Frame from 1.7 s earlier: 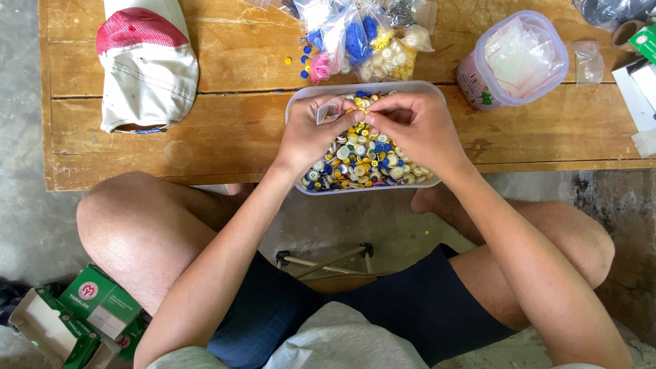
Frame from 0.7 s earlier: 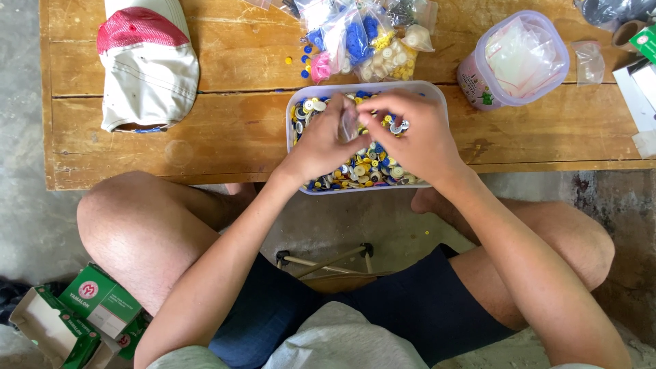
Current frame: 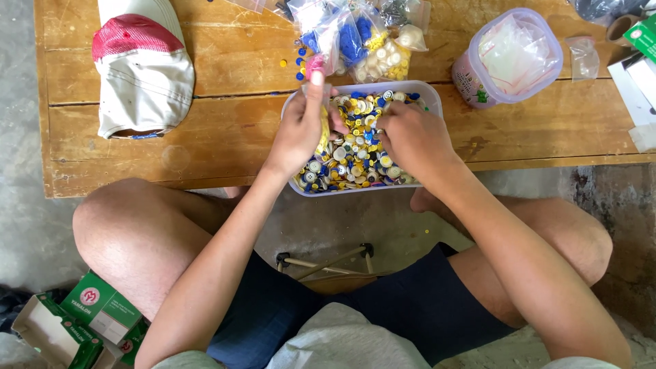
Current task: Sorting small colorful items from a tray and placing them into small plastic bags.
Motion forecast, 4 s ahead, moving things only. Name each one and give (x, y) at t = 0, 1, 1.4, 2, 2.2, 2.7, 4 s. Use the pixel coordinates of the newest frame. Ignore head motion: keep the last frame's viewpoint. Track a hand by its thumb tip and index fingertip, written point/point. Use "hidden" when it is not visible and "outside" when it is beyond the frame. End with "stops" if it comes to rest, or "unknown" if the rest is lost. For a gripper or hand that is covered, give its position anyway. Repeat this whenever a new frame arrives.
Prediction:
small clear zip bag of yellow buttons: (323, 123) (304, 103) (314, 101) (327, 109) (327, 111) (322, 107) (322, 102)
left hand: (315, 77)/(341, 98) (282, 76)/(306, 71) (295, 69)/(324, 67) (317, 83)/(331, 80) (320, 84)/(331, 78) (316, 82)/(332, 78) (314, 81)/(326, 73)
right hand: (382, 136)/(381, 130) (337, 179)/(319, 154) (381, 142)/(367, 141) (354, 145)/(348, 140) (353, 149)/(352, 134) (358, 144)/(354, 126) (346, 132)/(341, 127)

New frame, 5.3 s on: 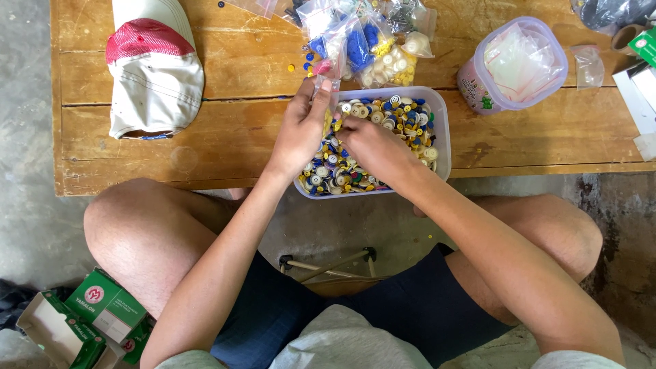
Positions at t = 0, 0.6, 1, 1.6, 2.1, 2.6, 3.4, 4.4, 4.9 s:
small clear zip bag of yellow buttons: (329, 108) (329, 108) (331, 108) (337, 115) (343, 121) (343, 122) (324, 94) (360, 131) (349, 128)
pinch of yellow buttons: hidden hidden (353, 126) (364, 114) (368, 105) hidden hidden hidden hidden
left hand: (322, 86)/(336, 83) (323, 87)/(335, 85) (333, 86)/(343, 87) (361, 118)/(361, 93) (376, 131)/(370, 103) (373, 131)/(368, 101) (344, 100)/(340, 100) (377, 156)/(364, 128) (346, 149)/(347, 126)
right hand: (344, 144)/(339, 141) (343, 144)/(344, 142) (357, 127)/(350, 122) (363, 119)/(360, 107) (373, 114)/(371, 98) (376, 113)/(353, 106) (399, 130)/(406, 125) (378, 156)/(379, 146) (386, 135)/(381, 127)

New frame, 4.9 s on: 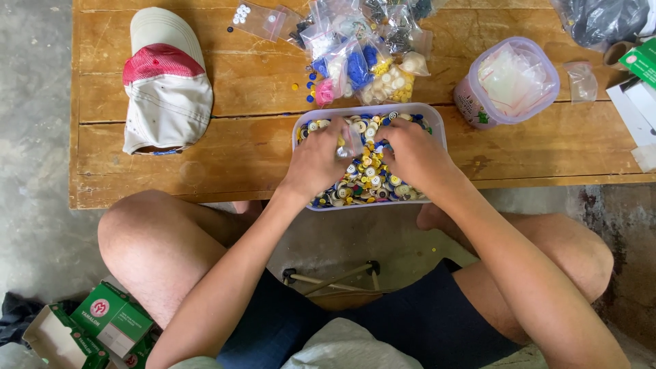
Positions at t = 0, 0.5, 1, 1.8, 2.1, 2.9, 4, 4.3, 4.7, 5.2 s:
small clear zip bag of yellow buttons: (348, 142) (343, 152) (358, 166) (345, 150) (354, 161) (348, 150) (346, 152) (344, 139) stops
left hand: (346, 162)/(347, 140) (319, 159)/(335, 152) (341, 174)/(360, 160) (322, 156)/(344, 139) (335, 165)/(361, 156) (334, 160)/(356, 142) (327, 154)/(346, 142) (337, 151)/(348, 135) (345, 149)/(348, 137) (348, 149)/(349, 141)
right hand: (385, 149)/(380, 142) (388, 158)/(387, 153) (371, 164)/(373, 163) (378, 164)/(378, 161) (381, 163)/(382, 165) (374, 174)/(375, 170) (380, 146)/(379, 142) (374, 156)/(367, 153) (383, 149)/(380, 147) (365, 165)/(364, 161)

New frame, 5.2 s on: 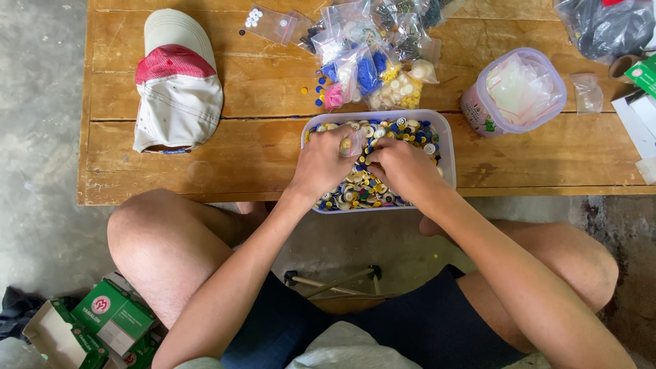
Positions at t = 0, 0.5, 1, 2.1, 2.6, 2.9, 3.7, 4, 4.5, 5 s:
small clear zip bag of yellow buttons: (351, 145) (360, 174) (362, 175) (356, 176) (345, 153) (346, 154) (353, 146) (351, 139) (358, 153) (359, 154)
pinch of yellow buttons: hidden hidden hidden hidden (364, 160) (363, 159) (375, 142) (380, 135) (376, 146) (374, 145)
left hand: (355, 153)/(357, 145) (349, 177)/(359, 176) (353, 177)/(363, 174) (345, 178)/(360, 168) (330, 165)/(345, 152) (334, 165)/(351, 151) (369, 141)/(377, 128) (374, 148)/(365, 122) (373, 166)/(363, 144) (373, 165)/(362, 145)
right hand: (371, 169)/(370, 165) (384, 158)/(381, 154) (378, 167)/(377, 164) (377, 162)/(374, 157) (370, 163)/(367, 161) (366, 161)/(360, 158) (379, 140)/(370, 137) (390, 136)/(377, 127) (387, 147)/(363, 137) (384, 152)/(363, 131)

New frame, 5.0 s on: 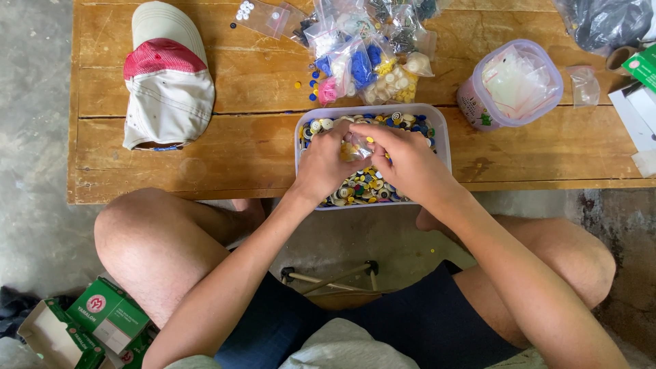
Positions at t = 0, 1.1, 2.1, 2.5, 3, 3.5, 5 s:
small clear zip bag of yellow buttons: (355, 150) (352, 164) (357, 177) (354, 170) (344, 139) (349, 146) (347, 157)
left hand: (368, 162)/(357, 141) (356, 181)/(360, 162) (350, 182)/(352, 172) (351, 181)/(354, 167) (361, 144)/(363, 138) (367, 146)/(373, 138) (347, 160)/(352, 158)
right hand: (379, 148)/(358, 126) (374, 170)/(374, 171) (368, 184)/(367, 182) (369, 169)/(370, 167) (373, 154)/(372, 135) (375, 131)/(367, 131) (377, 183)/(375, 176)

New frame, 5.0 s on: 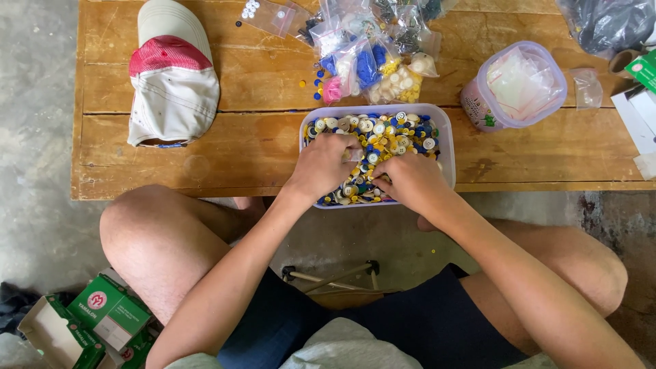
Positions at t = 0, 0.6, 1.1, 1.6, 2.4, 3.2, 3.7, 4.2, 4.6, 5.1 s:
small clear zip bag of yellow buttons: (352, 156) (351, 144) (352, 140) (357, 143) (367, 155) (365, 147) (344, 119) (326, 113) (327, 118) (325, 111)
pinch of yellow buttons: hidden (387, 152) (389, 148) (394, 157) (397, 140) (376, 141) hidden hidden hidden hidden
left hand: (351, 158)/(357, 156) (363, 146)/(370, 145) (365, 144)/(374, 140) (372, 142)/(382, 137) (382, 173)/(375, 145) (380, 161)/(367, 130) (367, 120)/(357, 103) (320, 86)/(334, 90) (323, 86)/(334, 97) (334, 98)/(332, 91)
right hand: (381, 182)/(378, 175) (376, 159)/(379, 152) (377, 150)/(378, 146) (390, 143)/(381, 150) (404, 147)/(377, 131) (383, 143)/(373, 123) (392, 122)/(395, 117) (407, 145)/(407, 135) (379, 149)/(370, 146) (374, 144)/(363, 139)

